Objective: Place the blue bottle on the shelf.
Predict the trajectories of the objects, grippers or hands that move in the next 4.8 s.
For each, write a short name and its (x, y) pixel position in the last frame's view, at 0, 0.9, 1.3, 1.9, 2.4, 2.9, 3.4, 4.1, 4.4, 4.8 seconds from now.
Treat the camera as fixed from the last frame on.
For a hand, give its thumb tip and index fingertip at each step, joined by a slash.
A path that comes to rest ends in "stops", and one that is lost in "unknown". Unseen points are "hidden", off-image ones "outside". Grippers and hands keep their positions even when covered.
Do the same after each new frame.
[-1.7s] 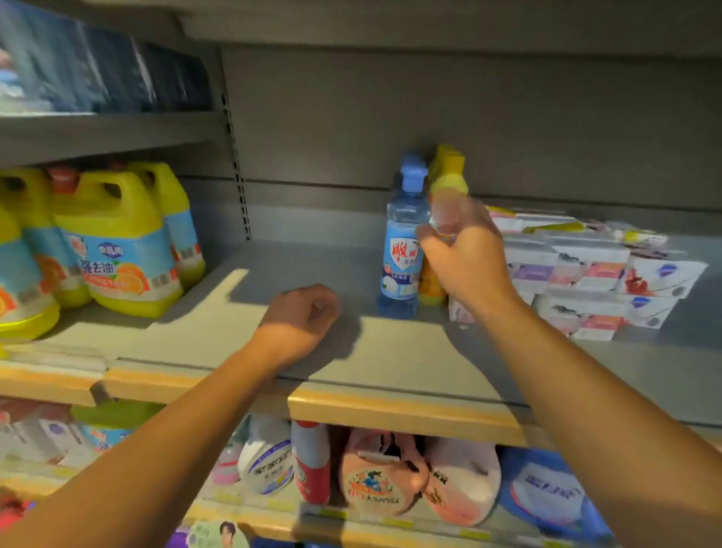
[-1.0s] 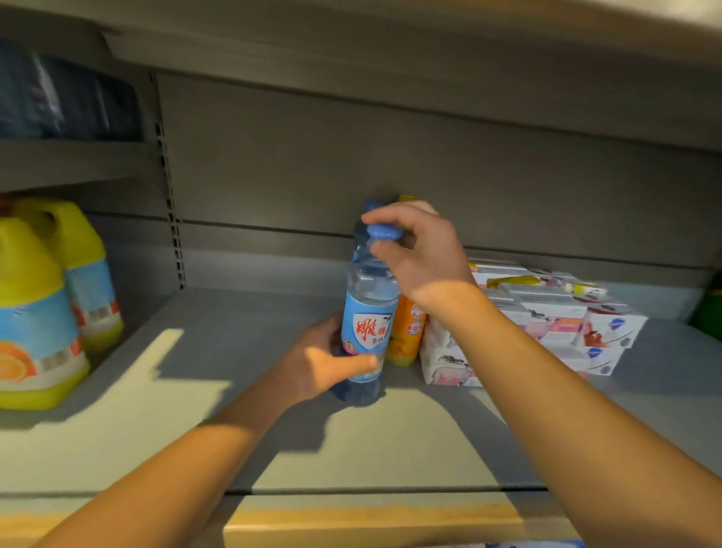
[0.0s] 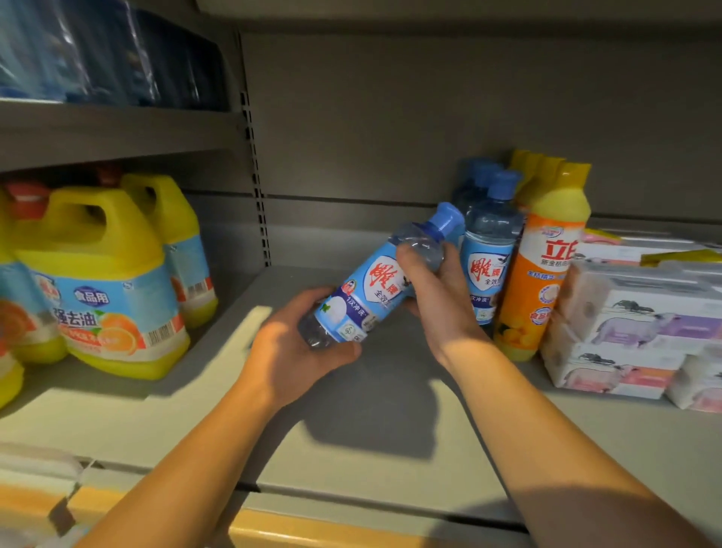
blue dish soap bottle: (378, 282) (372, 303) (367, 318) (367, 316) (378, 294) (357, 280) (367, 249) (356, 223) stops
left hand: (354, 350)/(341, 300) (349, 328)/(369, 337) (347, 327)/(376, 343) (342, 321)/(385, 345) (370, 344)/(369, 315) (356, 338)/(348, 302) (329, 332)/(322, 307) (335, 329)/(326, 302) (332, 328)/(326, 303) (357, 325)/(354, 309)
right hand: (399, 250)/(406, 239) (407, 252)/(397, 246) (393, 266)/(396, 263) (395, 258)/(383, 268) (390, 245)/(400, 224) (345, 317)/(381, 224) (367, 281)/(377, 252) (356, 248)/(370, 238) (355, 259)/(371, 247) (458, 191)/(460, 167)

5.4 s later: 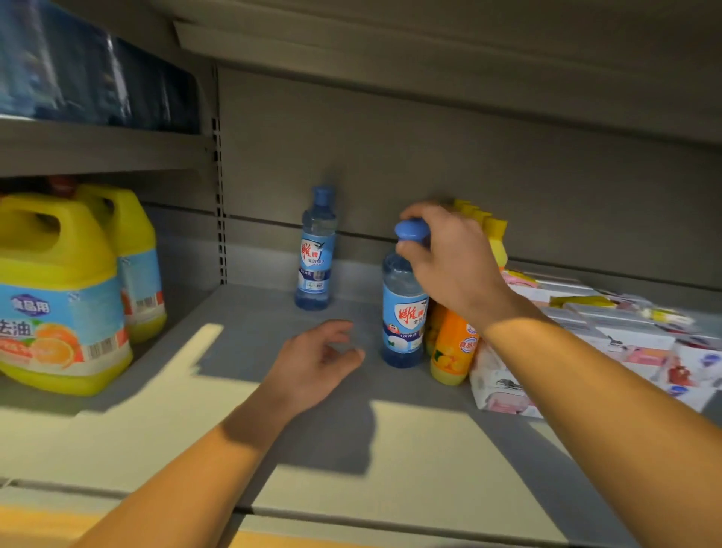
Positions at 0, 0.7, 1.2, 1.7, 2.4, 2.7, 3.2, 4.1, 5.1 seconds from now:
blue dish soap bottle: (405, 296) (355, 335) (357, 318) (349, 300) (349, 305) (348, 343) (338, 298) (339, 299) (309, 264)
left hand: (360, 355)/(355, 328) (354, 349)/(361, 348) (355, 359)/(355, 340) (338, 334)/(352, 326) (340, 339)/(348, 333) (341, 337)/(371, 359) (349, 362)/(335, 324) (350, 374)/(320, 335) (259, 370)/(256, 356)
right hand: (401, 237)/(403, 214) (369, 279)/(366, 284) (372, 278)/(378, 272) (382, 269)/(376, 252) (381, 269)/(386, 244) (366, 286)/(364, 272) (335, 291)/(354, 259) (327, 319)/(355, 286) (301, 302)/(321, 279)

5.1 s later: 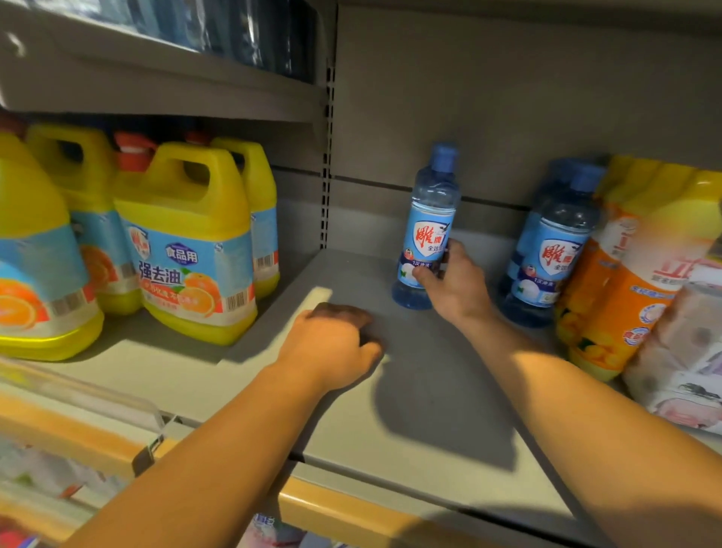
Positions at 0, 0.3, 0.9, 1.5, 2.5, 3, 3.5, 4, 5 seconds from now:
blue dish soap bottle: (555, 249) (555, 249) (555, 249) (548, 255) (473, 285) (488, 286) (475, 293) (496, 290) (463, 322)
left hand: (378, 338)/(369, 323) (377, 337)/(370, 321) (380, 338)/(375, 317) (452, 343)/(442, 317) (476, 336)/(470, 300) (471, 362)/(454, 295) (428, 304)/(469, 329) (472, 363)/(463, 301) (460, 328)/(459, 346)
right hand: (414, 270)/(436, 247) (413, 262)/(432, 243) (450, 247)/(469, 226) (557, 193)/(579, 181) (522, 182)/(501, 189) (517, 250)/(526, 241) (531, 251)/(516, 235) (532, 240)/(547, 243) (495, 269)/(492, 278)

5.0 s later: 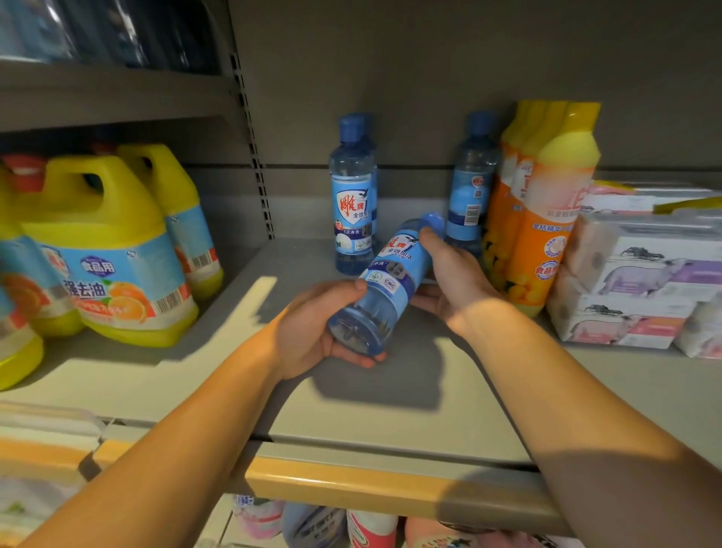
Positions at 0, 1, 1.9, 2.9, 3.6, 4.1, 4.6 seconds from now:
blue dish soap bottle: (387, 285) (332, 231) (342, 212) (348, 210) stops
blue dish soap bottle: (472, 186) (472, 186) (472, 186) (472, 186) (377, 179) (387, 174) (435, 220)
left hand: (368, 290)/(383, 308) (362, 293)/(332, 259) (360, 263)/(332, 236) (332, 241)/(326, 232) (330, 234)/(324, 225) (426, 300)/(402, 252) (409, 302)/(420, 282)
right hand: (415, 230)/(416, 239) (385, 276)/(394, 255) (391, 317)/(400, 289) (422, 161)/(448, 124) (428, 152)/(419, 126) (429, 120)/(427, 90) (438, 212)/(440, 176)

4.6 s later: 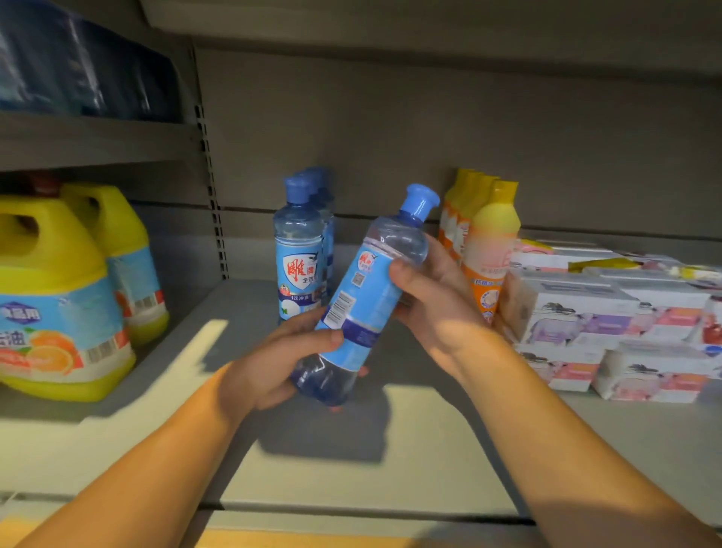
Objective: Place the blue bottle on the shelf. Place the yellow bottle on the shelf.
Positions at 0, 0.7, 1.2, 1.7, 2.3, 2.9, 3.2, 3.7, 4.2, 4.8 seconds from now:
blue dish soap bottle: (367, 296) (372, 308) (356, 341) (369, 292) (343, 296) (279, 284) (287, 279) stops
yellow bottle with orange label: (489, 258) (489, 258) (489, 258) (489, 258) (489, 258) (489, 258) (489, 258) (489, 258) (489, 258) (479, 274)
left hand: (355, 355)/(369, 332) (362, 366)/(357, 327) (347, 339)/(376, 374) (373, 364)/(355, 326) (360, 366)/(340, 322) (295, 343)/(257, 311) (299, 335)/(268, 306) (302, 336)/(269, 306) (334, 345)/(330, 320) (408, 366)/(401, 341)
right hand: (384, 268)/(387, 234) (391, 267)/(395, 252) (371, 289)/(372, 298) (364, 279)/(405, 226) (337, 314)/(375, 247) (366, 379)/(376, 346) (367, 379)/(375, 346) (366, 378)/(374, 347) (414, 320)/(416, 294) (469, 240)/(485, 219)

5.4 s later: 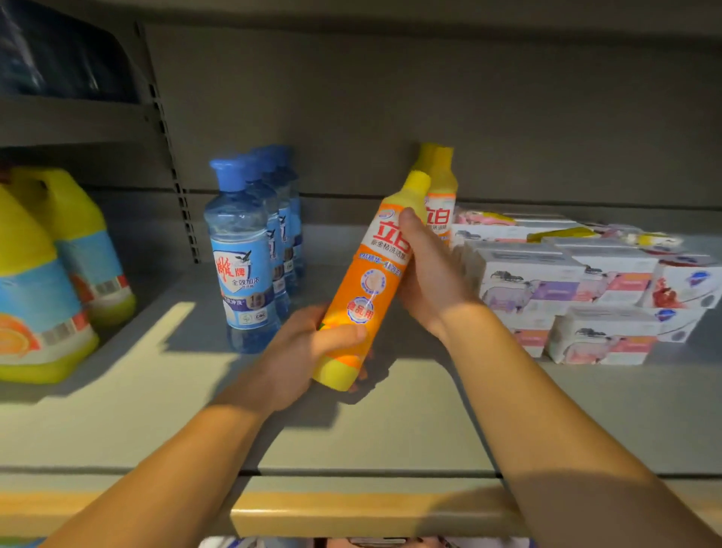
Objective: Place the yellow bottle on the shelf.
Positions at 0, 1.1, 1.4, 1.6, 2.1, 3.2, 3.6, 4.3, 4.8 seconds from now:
yellow bottle with orange label: (373, 282) (351, 260) (354, 279) (365, 262) (359, 254) (339, 238) (331, 217) (320, 206) (317, 207)
left hand: (368, 339)/(368, 328) (363, 323)/(341, 288) (347, 313)/(366, 310) (363, 323)/(356, 301) (342, 316)/(343, 298) (201, 327)/(198, 323) (211, 324)/(211, 319) stops
right hand: (395, 214)/(383, 216) (366, 226)/(384, 191) (360, 241)/(370, 218) (356, 242)/(389, 199) (354, 265)/(365, 222) (327, 292)/(350, 255) (322, 267)/(344, 237) (311, 254)/(331, 239) (309, 270)/(338, 259)

